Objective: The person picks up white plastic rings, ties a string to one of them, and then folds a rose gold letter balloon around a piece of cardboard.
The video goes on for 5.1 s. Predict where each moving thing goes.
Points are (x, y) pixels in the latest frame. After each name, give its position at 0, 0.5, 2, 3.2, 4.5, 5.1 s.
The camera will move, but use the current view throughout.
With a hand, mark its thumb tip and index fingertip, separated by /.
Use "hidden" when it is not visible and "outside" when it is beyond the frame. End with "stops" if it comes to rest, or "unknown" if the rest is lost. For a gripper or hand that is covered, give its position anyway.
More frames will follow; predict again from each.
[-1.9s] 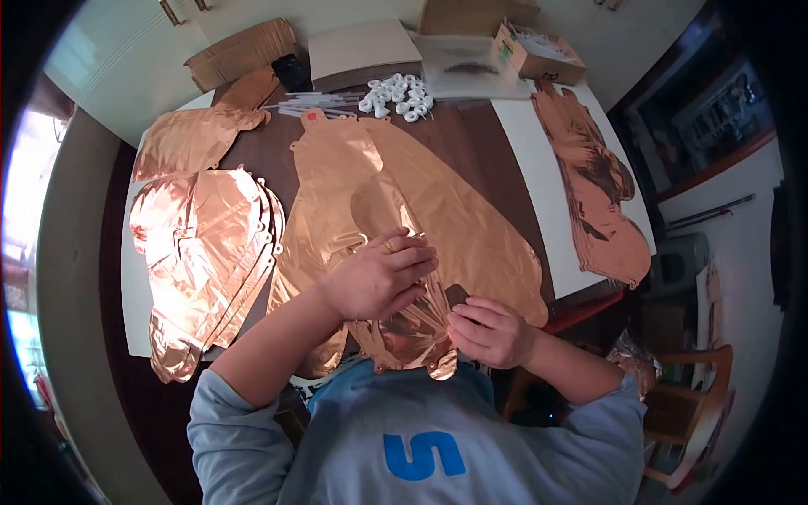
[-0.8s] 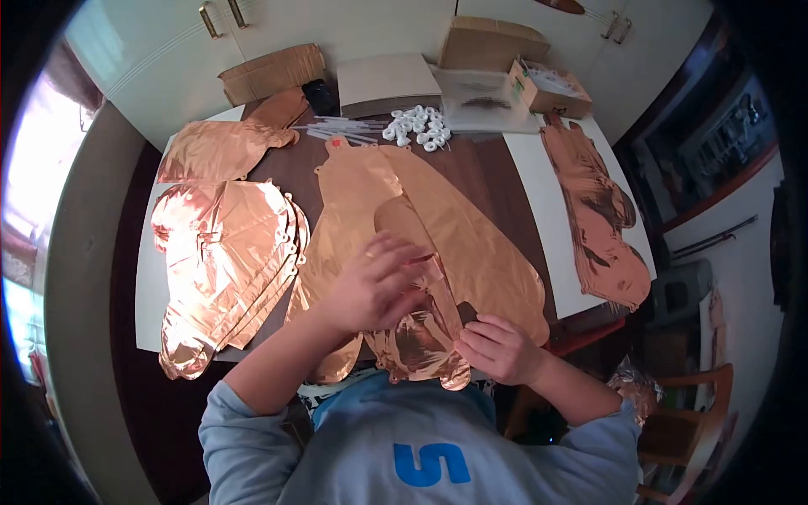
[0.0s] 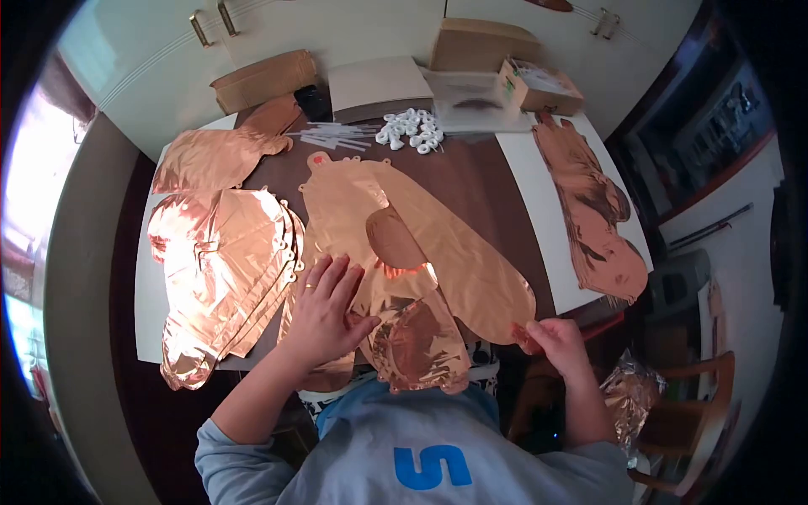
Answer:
rose gold foil letter balloon: (398, 268) (389, 270) (381, 266) stops
left hand: (372, 321)/(355, 265) (376, 309)/(359, 246) (369, 316)/(358, 253) (364, 291)/(349, 235) (396, 201)/(395, 174) (391, 196)/(395, 174)
right hand: (525, 325)/(527, 341) (458, 364)/(468, 359) (417, 246)/(415, 205) (414, 229)/(410, 193) (403, 234)/(399, 192) (401, 234)/(398, 192)

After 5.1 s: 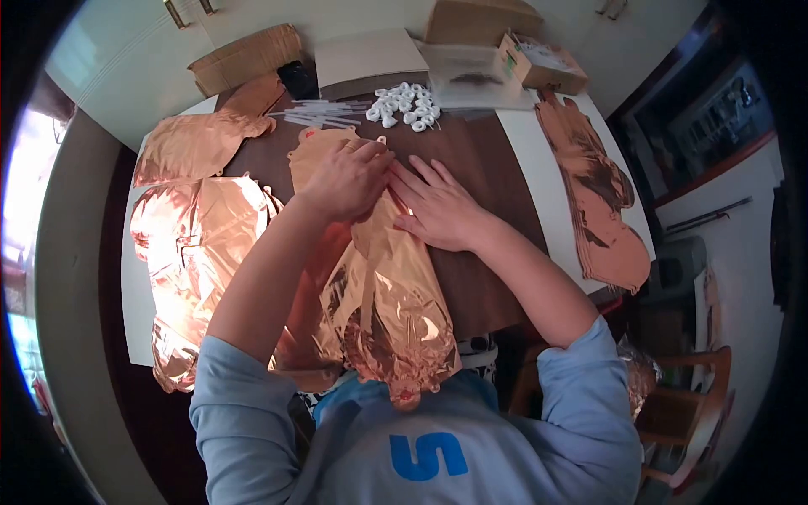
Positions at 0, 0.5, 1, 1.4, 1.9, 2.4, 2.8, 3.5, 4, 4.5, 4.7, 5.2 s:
left hand: (384, 179)/(388, 155) (377, 182)/(390, 154) (384, 185)/(389, 154) (389, 193)/(387, 153) stops
right hand: (396, 220)/(391, 174) (395, 250)/(396, 200) (411, 291)/(398, 257) (426, 313)/(412, 267) (445, 369)/(452, 365) (440, 374)/(449, 373) (423, 307)/(423, 259) (420, 285)/(414, 241) (412, 275)/(405, 227) (425, 339)/(422, 284) (426, 340)/(422, 285) unknown

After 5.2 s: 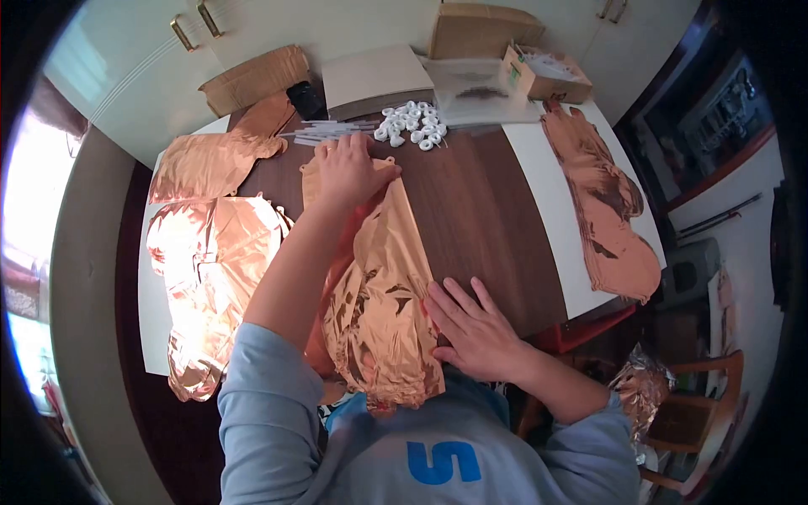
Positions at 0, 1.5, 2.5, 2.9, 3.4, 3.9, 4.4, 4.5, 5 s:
rose gold foil letter balloon: (376, 265) (364, 272) (369, 272) (369, 272) (362, 277) (347, 287) (344, 293) (343, 296) (368, 285)
left hand: (394, 172)/(365, 143) (320, 263)/(321, 242) (328, 286)/(335, 255) (336, 287)/(336, 251) (341, 299)/(332, 263) (280, 374)/(272, 371) (302, 393)/(296, 379) (304, 391)/(295, 374) (385, 409)/(386, 387)

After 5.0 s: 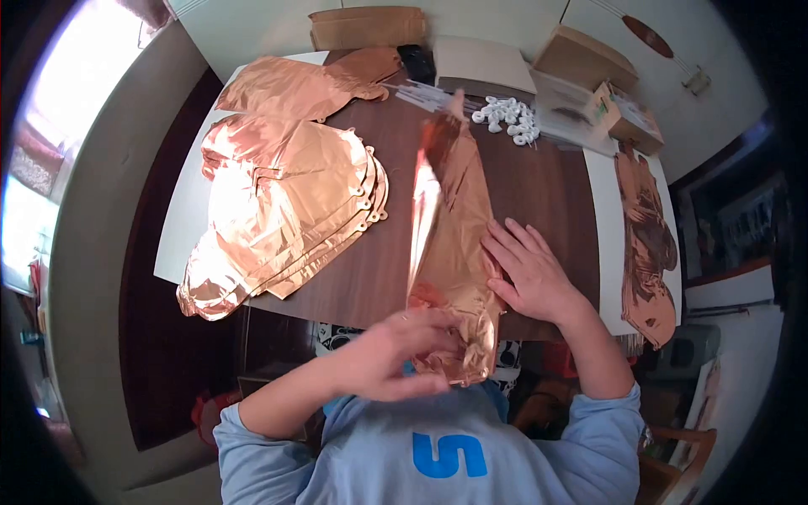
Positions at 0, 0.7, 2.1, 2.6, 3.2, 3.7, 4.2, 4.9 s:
left hand: (440, 368)/(448, 346) (413, 297)/(430, 255) (412, 295)/(423, 244) (410, 227)/(418, 195) (409, 199)/(413, 160) (411, 211)/(409, 163) (411, 210)/(410, 162) (411, 249)/(411, 203)

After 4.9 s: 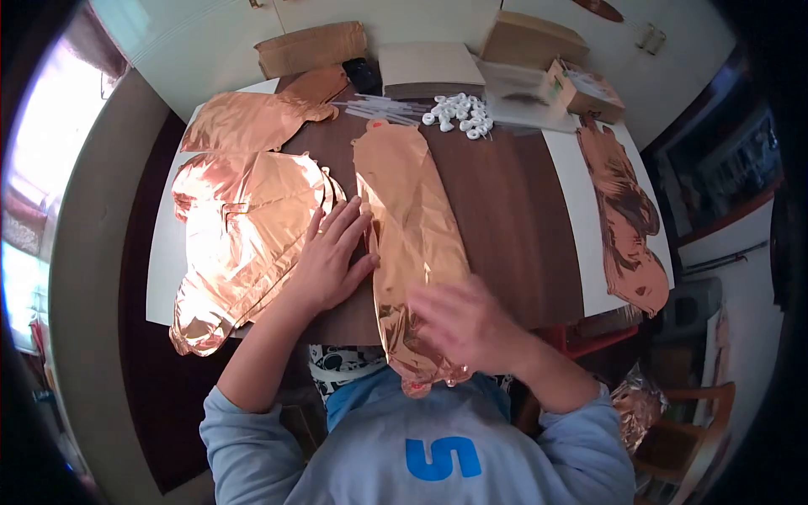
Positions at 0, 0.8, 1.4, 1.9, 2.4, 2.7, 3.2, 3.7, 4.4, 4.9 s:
rose gold foil letter balloon: (414, 250) (415, 253) (415, 253) (414, 240) (415, 236) (415, 234) (414, 233) (415, 240) (421, 317) (425, 319)
grey cardboard sheet: (431, 63) (431, 63) (431, 63) (431, 63) (424, 59) (424, 61) (425, 61) (402, 52) (420, 248) (427, 251)
left hand: (375, 261)/(368, 217) (380, 317)/(387, 300) (389, 326)/(393, 298) (389, 326)/(392, 298) (388, 325)/(393, 298) (389, 325)/(393, 297) (387, 323)/(393, 297) (387, 325)/(390, 299) (360, 342)/(386, 321) (372, 343)/(388, 315)
right hand: (425, 333)/(416, 304) (461, 306)/(451, 287) (467, 270)/(459, 254) (453, 87)/(456, 71) (456, 85)/(458, 82) (451, 86)/(450, 64) (454, 83)/(454, 69) (462, 71)/(451, 55) (486, 311)/(463, 291) (470, 336)/(464, 315)

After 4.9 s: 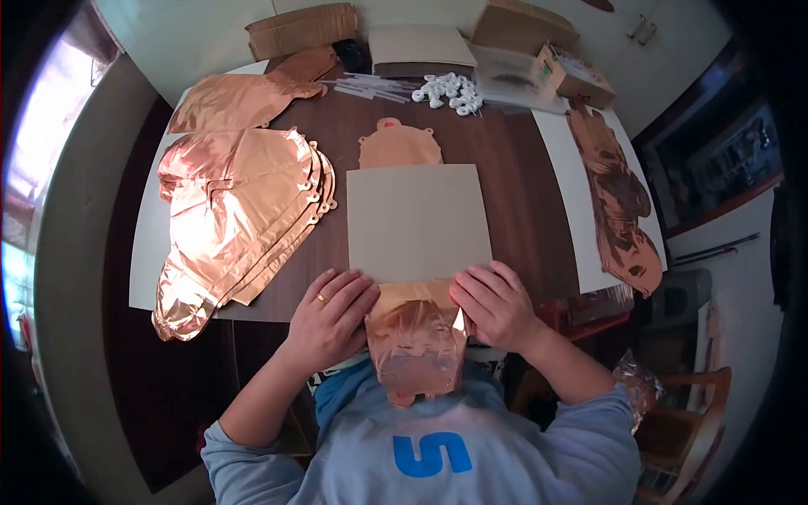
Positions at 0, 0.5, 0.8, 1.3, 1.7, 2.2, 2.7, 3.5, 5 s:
rose gold foil letter balloon: (417, 293) (420, 307) (420, 307) (417, 286) (413, 224) (412, 219) (413, 221) (410, 228) (408, 226)
grey cardboard sheet: (418, 221) (422, 237) (422, 236) (420, 227) (423, 236) (423, 237) (425, 238) (422, 245) (418, 245)
left hand: (361, 320)/(378, 288) (370, 317)/(377, 292) (363, 312)/(373, 286) (368, 295)/(349, 232) (373, 282)/(355, 235) (408, 335)/(418, 270) (404, 330)/(418, 271) (402, 323)/(418, 284) (384, 331)/(398, 311)
right hand: (464, 312)/(457, 288) (466, 313)/(462, 294) (467, 300)/(464, 280) (461, 278)/(475, 235) (459, 271)/(469, 244) (460, 276)/(461, 252) (458, 293)/(458, 266) (470, 299)/(468, 263) (417, 339)/(408, 303)

